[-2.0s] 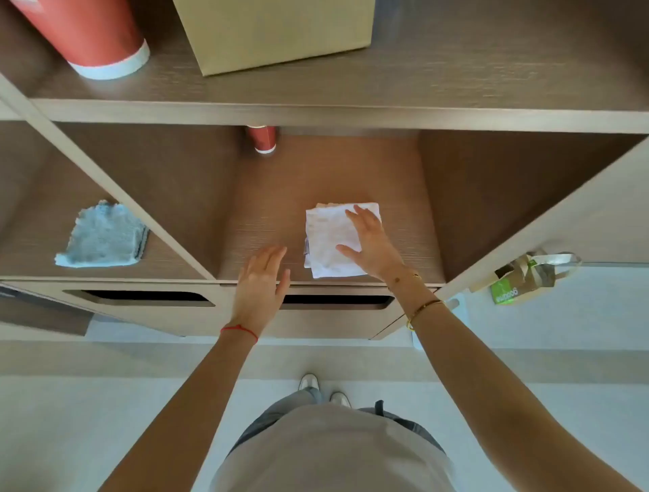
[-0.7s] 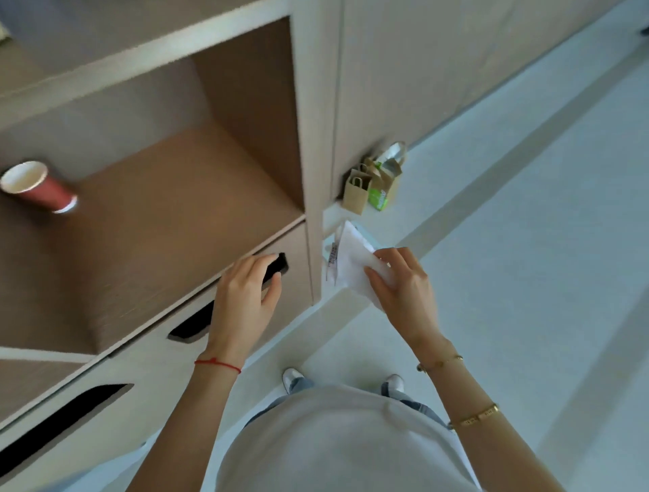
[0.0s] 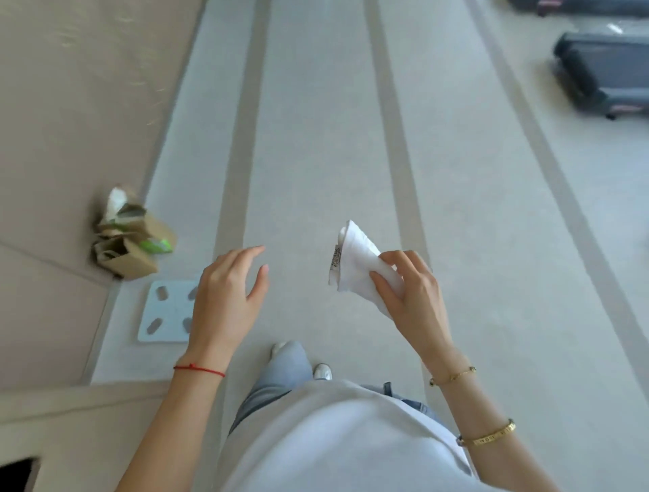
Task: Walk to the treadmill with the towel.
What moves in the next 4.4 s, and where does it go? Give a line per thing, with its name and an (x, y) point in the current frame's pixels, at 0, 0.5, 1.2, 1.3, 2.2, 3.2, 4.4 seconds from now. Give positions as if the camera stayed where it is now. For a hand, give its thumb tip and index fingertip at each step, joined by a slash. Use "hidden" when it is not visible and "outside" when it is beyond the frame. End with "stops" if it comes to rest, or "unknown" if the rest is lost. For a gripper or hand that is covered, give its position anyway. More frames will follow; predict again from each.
white towel: (359, 265) (467, 161) (609, 90) (637, 78) outside outside outside
left hand: (259, 269)/(259, 251) (396, 132)/(400, 123) (557, 52)/(561, 50) (584, 42)/(589, 39) outside outside outside
right hand: (378, 273)/(380, 266) (478, 172)/(481, 169) (617, 97)/(621, 96) (645, 85)/(648, 85) outside outside outside

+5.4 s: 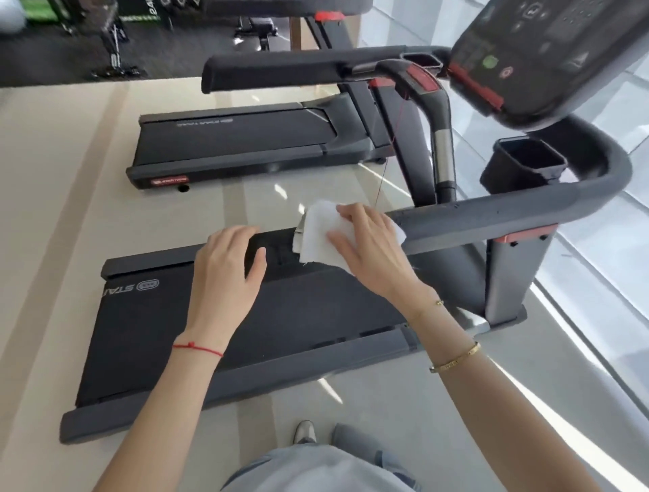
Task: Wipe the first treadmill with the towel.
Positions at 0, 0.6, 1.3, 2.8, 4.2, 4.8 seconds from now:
white towel: (340, 235) (325, 241) (322, 237) (323, 233) (474, 213) (458, 217)
left hand: (258, 251)/(255, 232) (227, 249)/(226, 234) (223, 255)/(224, 233) (226, 255)/(228, 233) (386, 216)/(389, 213) (386, 217)/(388, 214)
right hand: (335, 230)/(344, 216) (294, 234)/(304, 225) (301, 220)/(310, 226) (307, 207)/(318, 231) (461, 200)/(459, 200) (443, 215)/(439, 199)

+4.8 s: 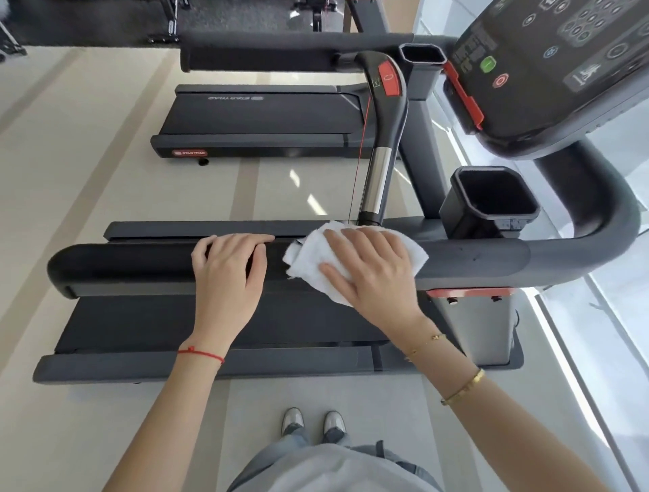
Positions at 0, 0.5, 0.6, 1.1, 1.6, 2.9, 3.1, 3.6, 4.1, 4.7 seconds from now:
white towel: (351, 260) (299, 252) (287, 255) (159, 251) (159, 254) (161, 259) (201, 259) (359, 258) (432, 259) (477, 258)
left hand: (257, 246)/(270, 241) (214, 251)/(217, 238) (190, 251)/(196, 238) (80, 244)/(95, 234) (66, 251)/(90, 238) (88, 245)/(108, 243) (125, 242)/(136, 242) (266, 240)/(272, 241) (345, 245)/(352, 245) (347, 239)/(353, 241)
right hand: (328, 255)/(337, 233) (276, 236)/(294, 242) (265, 230)/(289, 251) (137, 229)/(165, 252) (143, 223)/(161, 250) (139, 246)/(160, 230) (183, 240)/(200, 231) (343, 244)/(349, 233) (416, 256)/(419, 237) (460, 243)/(462, 236)

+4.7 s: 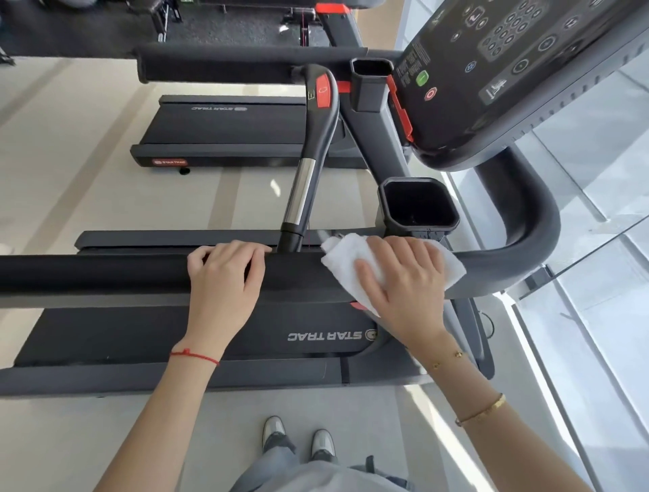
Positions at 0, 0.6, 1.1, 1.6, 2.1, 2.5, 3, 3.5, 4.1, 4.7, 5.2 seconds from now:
white towel: (387, 269) (362, 265) (438, 233) (410, 200) (402, 199) (429, 201) (436, 214) (405, 201) (402, 201) (424, 203) (414, 199)
left hand: (254, 250)/(267, 252) (254, 251)/(268, 253) (323, 231)/(328, 224) (378, 203)/(372, 189) (386, 205)/(375, 198) (391, 206)/(378, 180) (390, 205)/(379, 180) (391, 206)/(379, 187) (390, 206)/(381, 195) (390, 205)/(379, 189) (391, 203)/(380, 187)
right hand: (368, 254)/(376, 247) (344, 242)/(352, 252) (430, 221)/(424, 198) (404, 188)/(400, 170) (403, 190)/(392, 170) (432, 205)/(437, 173) (436, 217)/(438, 204) (406, 187)/(389, 167) (405, 189)/(385, 165) (426, 200)/(429, 177) (423, 199)/(414, 170)

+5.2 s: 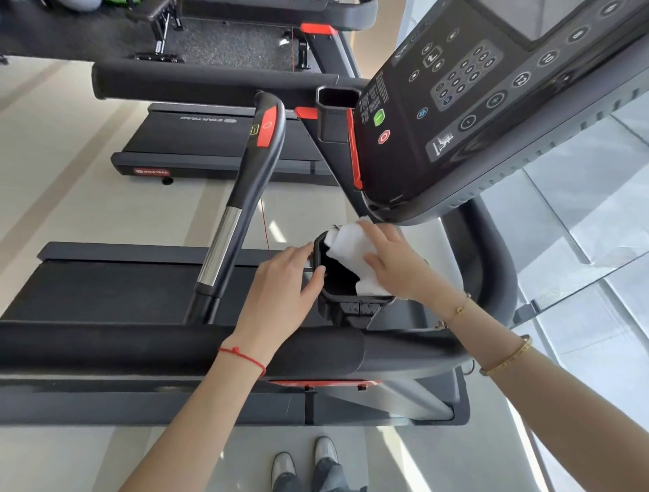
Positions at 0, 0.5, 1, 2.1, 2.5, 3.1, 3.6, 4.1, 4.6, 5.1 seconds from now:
white towel: (357, 254) (354, 255) (396, 277) (372, 255) (343, 248) (331, 246) (356, 248) (374, 251) (388, 273) (342, 256)
left hand: (321, 266)/(314, 242) (322, 266)/(315, 243) (305, 271)/(312, 249) (315, 270)/(308, 246) (324, 272)/(319, 258) (325, 272)/(316, 250) (324, 271)/(316, 244) (324, 272)/(317, 246) (324, 272)/(321, 250) (323, 274)/(318, 263)
right hand: (367, 255)/(360, 221) (365, 253)/(354, 222) (409, 278)/(399, 248) (377, 249)/(368, 229) (352, 247)/(337, 217) (336, 235)/(328, 219) (368, 255)/(364, 213) (377, 254)/(387, 234) (387, 271)/(393, 266) (344, 247)/(333, 219)

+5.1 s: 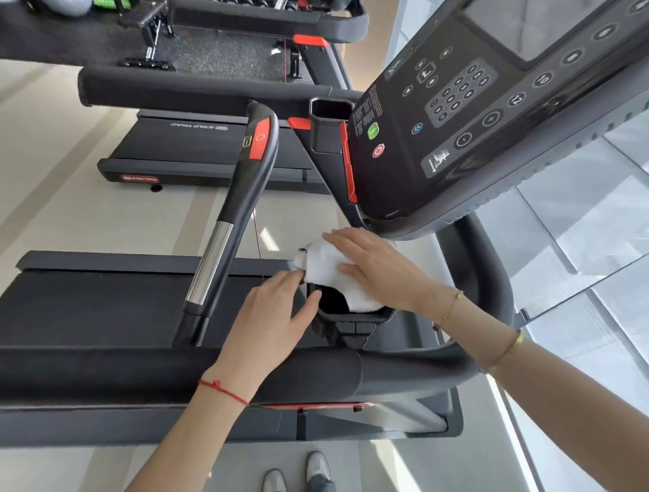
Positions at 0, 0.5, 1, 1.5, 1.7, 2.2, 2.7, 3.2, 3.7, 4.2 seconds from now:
white towel: (337, 271) (330, 274) (343, 272) (369, 274) (375, 285) (355, 320) (354, 321) (351, 326) (338, 363) (215, 371)
left hand: (317, 291)/(312, 278) (317, 291)/(307, 292) (319, 289)/(310, 263) (319, 291)/(316, 267) (318, 292)/(312, 267) (289, 304)/(301, 275) (290, 311)/(302, 284) (288, 319)/(292, 291) (218, 351)/(227, 323) (105, 362)/(125, 341)
right hand: (339, 262)/(327, 232) (329, 263)/(310, 232) (351, 268)/(338, 235) (369, 274)/(379, 253) (375, 284)/(385, 274) (338, 317)/(332, 298) (331, 315)/(338, 309) (348, 325)/(336, 311) (321, 368)/(302, 347) (159, 362)/(176, 344)

